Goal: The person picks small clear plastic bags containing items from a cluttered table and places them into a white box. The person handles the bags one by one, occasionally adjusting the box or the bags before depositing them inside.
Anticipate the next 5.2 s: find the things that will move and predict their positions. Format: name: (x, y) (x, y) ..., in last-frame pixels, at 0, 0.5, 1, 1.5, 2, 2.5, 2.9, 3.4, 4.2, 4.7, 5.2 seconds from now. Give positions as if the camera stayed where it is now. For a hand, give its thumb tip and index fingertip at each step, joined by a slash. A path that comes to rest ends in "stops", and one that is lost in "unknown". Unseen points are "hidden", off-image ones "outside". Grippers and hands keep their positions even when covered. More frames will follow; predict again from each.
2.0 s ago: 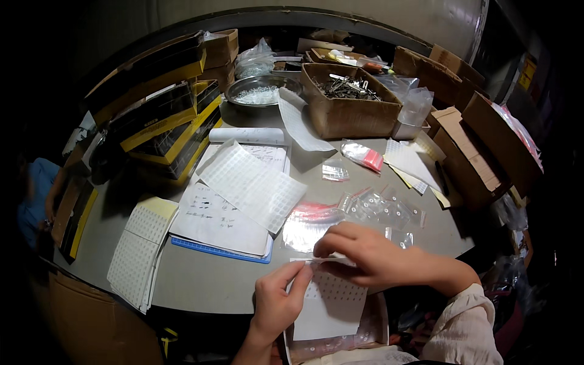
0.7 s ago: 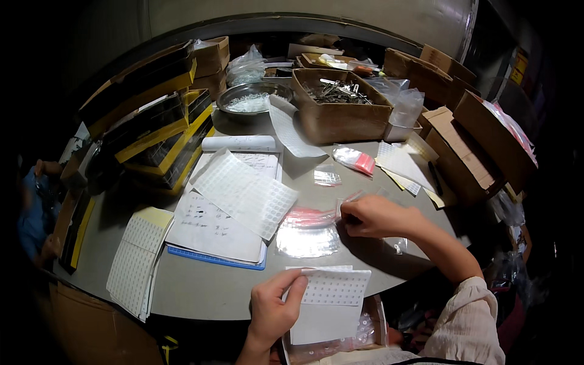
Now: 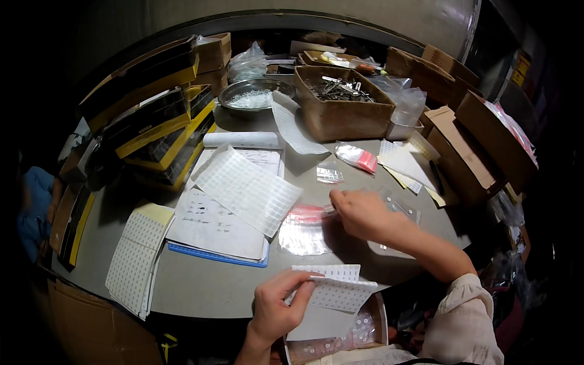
small clear zip bag with white washers: (396, 241) (396, 241) (396, 241) (396, 241) (396, 241) (396, 241) (384, 240) (370, 258) stops
small clear zip bag with white washers: (408, 214) (408, 214) (408, 214) (408, 214) (408, 214) (408, 214) (408, 214) (402, 213) (387, 226) (398, 235) (398, 234)
left hand: (309, 285)/(313, 276) (306, 289)/(315, 280) (305, 295)/(318, 283) (302, 289)/(313, 277) (303, 286)/(312, 276) (303, 285)/(310, 277) (303, 285)/(311, 277) (301, 283)/(308, 277) (301, 283)/(304, 278) (300, 282)/(306, 276) (293, 284)/(300, 278)
right hand: (336, 217)/(339, 207) (343, 283)/(337, 259) (352, 279)/(342, 268) (351, 272)/(348, 260) (351, 284)/(344, 272) (390, 271)/(381, 259) (396, 240)/(396, 233) (390, 226)/(392, 218) (388, 232)/(389, 223) (409, 234)/(407, 223) (408, 236)/(412, 217)

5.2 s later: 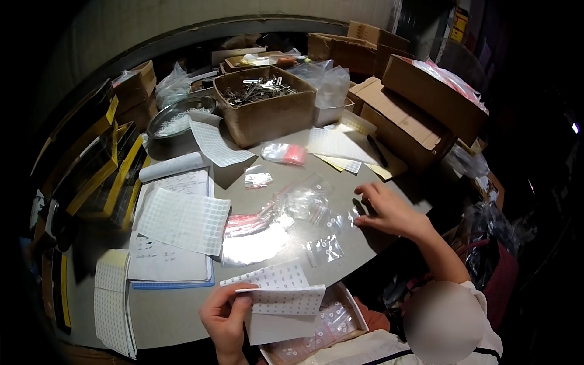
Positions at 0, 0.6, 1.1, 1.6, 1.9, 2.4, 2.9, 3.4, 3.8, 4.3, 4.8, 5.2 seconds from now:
folded white sticker sheets: (281, 299) (253, 313) (273, 316) (280, 316) (281, 318) (284, 310) (283, 308) (281, 306) (282, 306) (283, 305) (287, 314) (290, 317)
small clear zip bag with white washers: (323, 250) (305, 290) hidden hidden hidden hidden hidden hidden hidden hidden hidden hidden
small clear zip bag with white washers: (343, 221) (327, 244) hidden hidden hidden hidden hidden hidden hidden hidden hidden hidden
small clear zip bag with white washers: hidden hidden hidden hidden hidden hidden (317, 196) (323, 217) stops
small clear zip bag with white washers: hidden hidden hidden hidden hidden hidden hidden (318, 182) (316, 187) (306, 186) (314, 181) (314, 181)
left hand: (244, 296)/(248, 288) (207, 306)/(213, 297) (232, 311)/(235, 301) (258, 306)/(261, 293) (259, 302)/(261, 292) (255, 301)/(262, 291) (256, 300)/(261, 289) (253, 298)/(258, 289) (254, 298)/(259, 288) (258, 299)/(264, 287) (265, 302)/(266, 291) (265, 302)/(265, 288)
right hand: (357, 219)/(356, 199) (341, 269)/(314, 254) (348, 289)/(324, 291) (290, 290)/(275, 276) (291, 292)/(275, 280) (317, 226)/(309, 216) (323, 204)/(327, 196) (325, 184)/(326, 179) (317, 186)/(313, 174) (310, 184)/(304, 171) (274, 289)/(265, 277) (278, 291)/(263, 280)

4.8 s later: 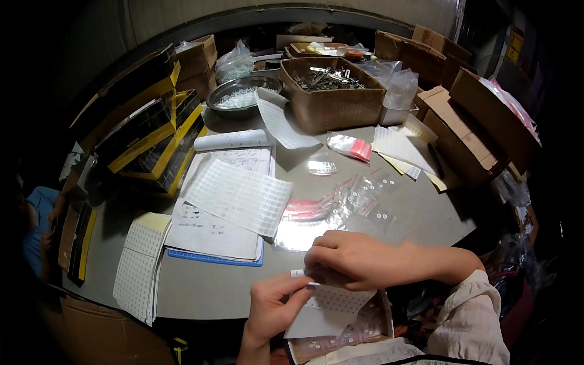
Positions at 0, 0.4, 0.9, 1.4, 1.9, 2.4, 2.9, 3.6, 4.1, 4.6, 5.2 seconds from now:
small clear zip bag with white washers: hidden hidden hidden hidden hidden hidden (348, 192) (348, 192) (359, 185) stops
right hand: (322, 280)/(316, 266) (324, 282)/(314, 268) (359, 197)/(359, 186) (367, 190)/(368, 183) (374, 185)/(382, 176) (362, 189)/(363, 181) (316, 273)/(316, 260) (321, 286)/(308, 277) (360, 182)/(360, 181) (366, 191)/(370, 180) (320, 278)/(314, 266)

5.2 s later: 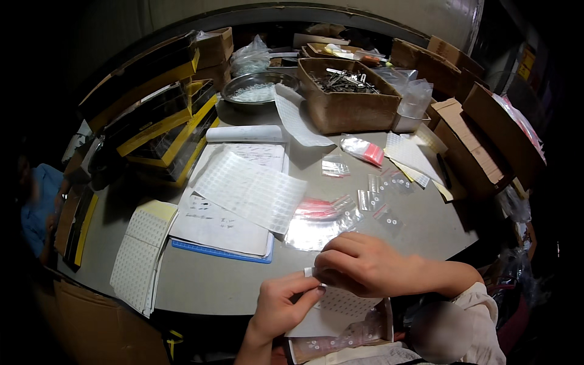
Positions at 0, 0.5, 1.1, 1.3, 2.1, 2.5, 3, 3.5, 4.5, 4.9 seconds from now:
folded white sticker sheets: (338, 308) (339, 308) (339, 299) (339, 297) (302, 291) (286, 290) (256, 293) (282, 305) (331, 298) (330, 305)
small clear zip bag with white washers: (389, 219) (389, 219) (389, 219) (389, 219) (383, 228) (387, 237) (372, 253) hidden hidden hidden
small clear zip bag with white washers: (399, 182) (399, 182) (399, 182) (399, 182) (399, 182) (389, 190) hidden hidden hidden hidden
small clear zip bag with white washers: (376, 185) (376, 185) (371, 195) (370, 198) (371, 211) (371, 213) hidden hidden hidden hidden
left hand: (318, 291)/(321, 284) (318, 295)/(318, 287) (317, 292)/(327, 282) (313, 290)/(323, 281) (243, 287)/(251, 276) (225, 284)/(238, 267) (212, 278)/(222, 254) (229, 275)/(240, 262) (311, 275)/(308, 272) (306, 275)/(301, 279)
right hand: (329, 278)/(324, 266) (332, 286)/(323, 273) (357, 209)/(360, 196) (371, 213)/(372, 185) (386, 225)/(384, 195) (375, 208)/(372, 188) (367, 243)/(360, 225) (421, 266)/(385, 286) (352, 269)/(350, 251) (352, 279)/(348, 255)

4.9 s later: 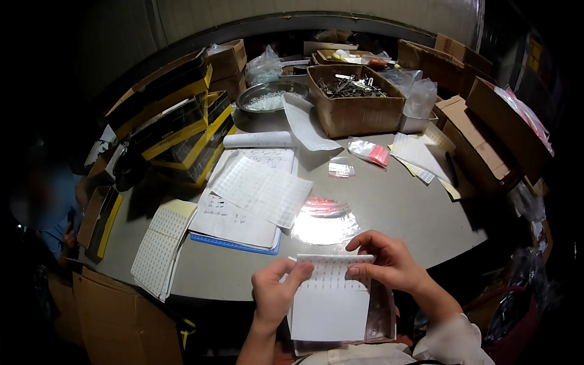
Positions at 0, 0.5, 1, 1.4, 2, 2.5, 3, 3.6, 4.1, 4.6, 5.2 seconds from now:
folded white sticker sheets: (331, 297) (338, 291) (339, 323) (347, 319) (345, 305) (347, 301) (348, 309) (347, 313) (334, 294) (328, 290) (324, 286)
left hand: (309, 267)/(306, 271) (313, 270)/(310, 273) (319, 294)/(317, 290) (326, 296)/(326, 290) (318, 310)/(317, 304) (326, 315)/(330, 305) (328, 312)/(331, 304) (328, 309)/(332, 299) (323, 286)/(326, 275) (319, 272)/(320, 262) (310, 272)/(311, 263)
right hand: (352, 273)/(350, 251) (359, 272)/(358, 252) (367, 299)/(360, 289) (367, 296)/(363, 290) (383, 275)/(373, 269) (371, 296)/(364, 274) (371, 293)/(368, 286) (362, 302)/(362, 295) (366, 272)/(368, 261) (362, 274)/(348, 262) (341, 170)/(340, 160)

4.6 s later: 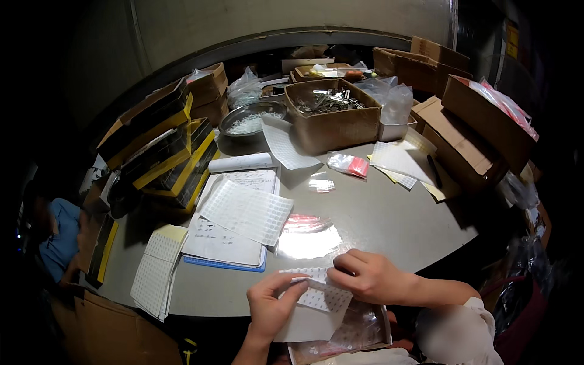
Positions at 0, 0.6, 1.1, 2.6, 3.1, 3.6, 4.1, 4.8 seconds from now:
small stack of clear zip bags: (321, 183) (319, 183) (326, 160) hidden hidden hidden hidden hidden
small clear zip bag with red seal: hidden hidden hidden (361, 214) (370, 217) (381, 220) stops
small clear zip bag with red seal: hidden hidden hidden hidden (328, 231) (349, 215) stops
left hand: (305, 285)/(305, 275) (297, 286)/(297, 277) (293, 287)/(292, 278) (296, 287)/(297, 280) (298, 288)/(299, 280) (295, 282)/(293, 276) (290, 277)/(284, 277) (285, 276)/(282, 275)
right hand: (348, 283)/(332, 273) (321, 185)/(319, 175) (336, 202)/(326, 179) (370, 219)/(366, 206) (338, 235)/(341, 227) (330, 260)/(335, 248) (341, 289)/(331, 271) (350, 284)/(342, 271)

